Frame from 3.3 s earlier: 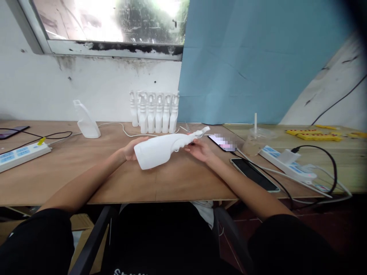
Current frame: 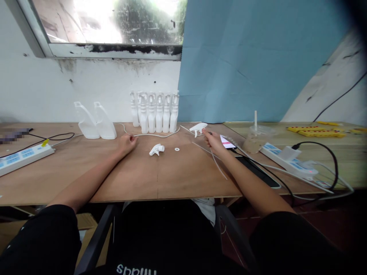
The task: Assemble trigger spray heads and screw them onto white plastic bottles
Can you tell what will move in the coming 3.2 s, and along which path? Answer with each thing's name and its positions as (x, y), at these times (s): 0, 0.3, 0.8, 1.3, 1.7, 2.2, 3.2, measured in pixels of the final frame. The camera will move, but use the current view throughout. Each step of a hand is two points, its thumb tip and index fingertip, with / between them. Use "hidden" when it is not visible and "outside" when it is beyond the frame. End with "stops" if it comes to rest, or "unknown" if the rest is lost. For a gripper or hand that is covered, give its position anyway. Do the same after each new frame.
white trigger spray head: (198, 128) (191, 135) (173, 145) (165, 153) (154, 150) stops
white trigger spray head: (157, 150) (160, 148) (157, 143) stops
thin pick tool: hidden (205, 127) (184, 136) (179, 148) (173, 143) (175, 145) (174, 150)
left hand: (138, 138)/(134, 141) (162, 154)/(158, 156) (168, 153)/(167, 142) (163, 146)/(165, 148) (156, 137)/(157, 146) (163, 144)/(157, 145) (160, 142)/(158, 147)
right hand: (201, 129)/(205, 136) (193, 138)/(192, 136) (175, 150)/(174, 145) (173, 150)/(169, 147) (182, 140)/(174, 142) (175, 146)/(172, 146) (174, 153)/(169, 149)

